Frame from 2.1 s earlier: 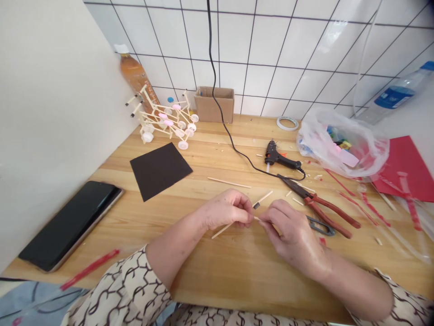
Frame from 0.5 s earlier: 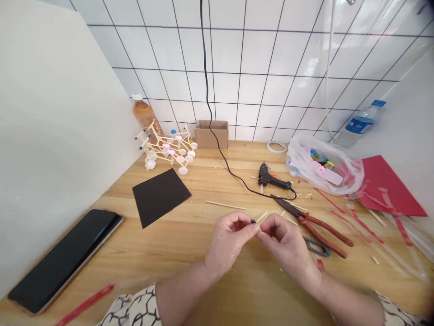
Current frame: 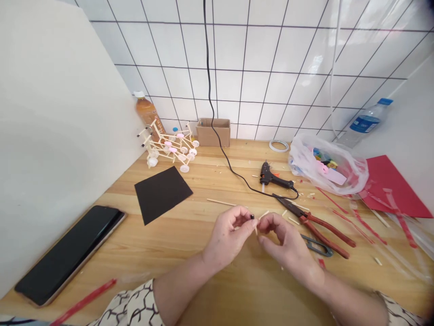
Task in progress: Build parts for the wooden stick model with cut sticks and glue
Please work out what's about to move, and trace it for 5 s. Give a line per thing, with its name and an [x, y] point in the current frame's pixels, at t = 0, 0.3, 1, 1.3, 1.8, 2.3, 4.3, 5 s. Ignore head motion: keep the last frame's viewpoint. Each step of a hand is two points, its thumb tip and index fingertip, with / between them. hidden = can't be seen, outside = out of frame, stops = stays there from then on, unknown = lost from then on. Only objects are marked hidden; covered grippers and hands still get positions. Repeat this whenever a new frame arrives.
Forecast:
black hot glue gun: [271, 177] [271, 177] [271, 177] [271, 177] [271, 177] [271, 177] [278, 194] [277, 196]
short wooden stick: [256, 230] [257, 230] [259, 228] [258, 226] [256, 223] [252, 219] [231, 197] [232, 197]
small black paper strip: [252, 217] [257, 224] [260, 225] [259, 223] [257, 221] [254, 217] [233, 194] [234, 194]
left hand: [259, 221]/[256, 225] [261, 229]/[256, 233] [266, 231]/[259, 231] [264, 227]/[259, 227] [263, 224]/[254, 226] [260, 221]/[252, 221] [236, 197]/[234, 197] [237, 198]/[234, 198]
right hand: [259, 235]/[263, 233] [265, 228]/[265, 226] [263, 225]/[262, 229] [262, 223]/[262, 227] [262, 226]/[261, 225] [283, 195]/[279, 191] [279, 207]/[277, 204] [279, 209]/[274, 204]

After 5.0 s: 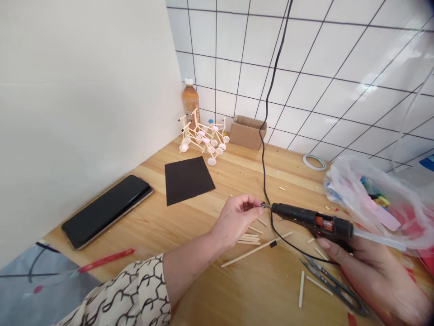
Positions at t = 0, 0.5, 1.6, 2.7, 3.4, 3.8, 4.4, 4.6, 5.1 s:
black hot glue gun: [316, 223] [319, 220] [302, 191] [299, 193] stops
short wooden stick: [261, 207] [261, 208] [265, 210] [278, 228] [279, 235] stops
small black paper strip: [263, 205] [264, 205] [268, 208] [280, 226] [281, 233] stops
left hand: [267, 210]/[263, 209] [267, 210]/[262, 209] [271, 214]/[265, 212] [284, 232]/[277, 230] [284, 238]/[278, 236] stops
right hand: [317, 239]/[307, 229] [318, 237]/[308, 227] [312, 203]/[307, 191] [286, 225]/[281, 226] [282, 240]/[282, 233] [282, 238]/[283, 232] stops

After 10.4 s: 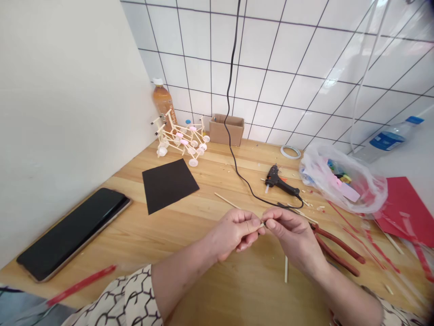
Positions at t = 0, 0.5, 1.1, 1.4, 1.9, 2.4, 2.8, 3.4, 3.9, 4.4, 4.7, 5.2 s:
short wooden stick: [260, 226] [258, 226] [262, 217] [261, 219] [260, 217] [261, 224] [261, 220] [262, 220] [262, 222] [261, 235] [256, 233] [251, 219]
small black paper strip: [265, 224] [266, 222] [267, 219] [267, 218] [267, 215] [268, 217] [268, 218] [269, 220] [267, 223] [269, 239] [259, 248] [251, 233]
left hand: [265, 219]/[260, 234] [263, 221]/[260, 235] [263, 219]/[256, 228] [259, 214]/[255, 229] [258, 212]/[255, 226] [262, 218]/[255, 233] [260, 216]/[254, 230] [261, 216]/[256, 228] [260, 216]/[254, 229] [259, 229]/[252, 240] [266, 225]/[254, 228] [258, 211]/[255, 215]
right hand: [268, 222]/[265, 220] [265, 223]/[264, 225] [269, 214]/[270, 219] [269, 218]/[270, 224] [267, 221]/[266, 216] [270, 224]/[267, 226] [273, 222]/[266, 208] [270, 224]/[267, 220] [269, 225]/[262, 220] [260, 229]/[260, 239] [255, 238]/[251, 241] [266, 232]/[263, 237]

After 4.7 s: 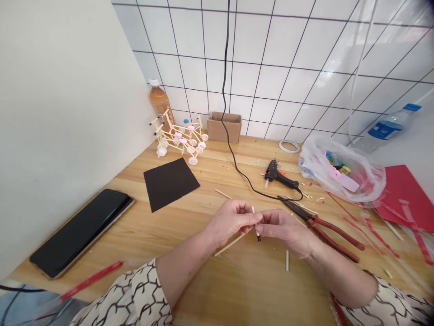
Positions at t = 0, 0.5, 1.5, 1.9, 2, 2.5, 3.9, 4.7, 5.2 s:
short wooden stick: [256, 225] [251, 211] [253, 216] [253, 222] [253, 222] [254, 220] [256, 216] [255, 216] [250, 206]
small black paper strip: [259, 238] [251, 225] [243, 225] [241, 230] [242, 229] hidden hidden hidden hidden
small black paper strip: [259, 225] [259, 225] [261, 212] [262, 212] [262, 212] [261, 213] [260, 212] [258, 212] [252, 202]
left hand: [266, 216]/[254, 220] [257, 203]/[255, 208] [264, 212]/[258, 211] [266, 223]/[261, 214] [265, 221]/[260, 216] [264, 220]/[259, 217] [263, 217]/[259, 216] [264, 217]/[256, 215] [258, 206]/[250, 205]
right hand: [256, 229]/[252, 232] [267, 224]/[264, 229] [260, 212]/[264, 216] [262, 215]/[263, 216] [262, 215]/[263, 216] [262, 217]/[262, 218] [260, 214]/[261, 218] [275, 196]/[273, 193] [285, 181]/[280, 174]

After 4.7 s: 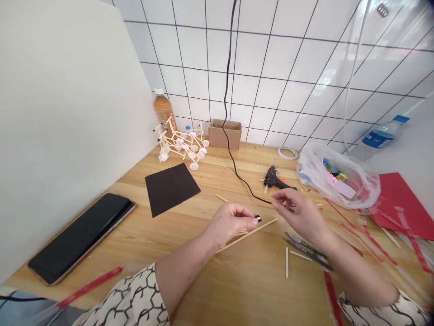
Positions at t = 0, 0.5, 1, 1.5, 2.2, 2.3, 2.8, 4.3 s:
black hot glue gun: [275, 181] [273, 178] [295, 187] [286, 200] [287, 199] [287, 200] [285, 200] [290, 196]
short wooden stick: [255, 221] [249, 212] [245, 203] [245, 204] [245, 204] [246, 204] [246, 204] [248, 208]
small black paper strip: [258, 217] [252, 208] [247, 201] [246, 200] [247, 200] [247, 200] [247, 200] [250, 205]
left hand: [263, 222]/[256, 220] [257, 212]/[250, 211] [251, 203]/[247, 203] [250, 204]/[247, 202] [251, 205]/[247, 202] [251, 205]/[247, 203] [251, 206]/[248, 204] [254, 210]/[249, 207]
right hand: [274, 202]/[272, 198] [284, 187]/[279, 180] [296, 203]/[291, 199] [291, 217]/[285, 214] [292, 217]/[285, 210] [292, 217]/[284, 210] [291, 215]/[283, 207] [294, 213]/[289, 208]

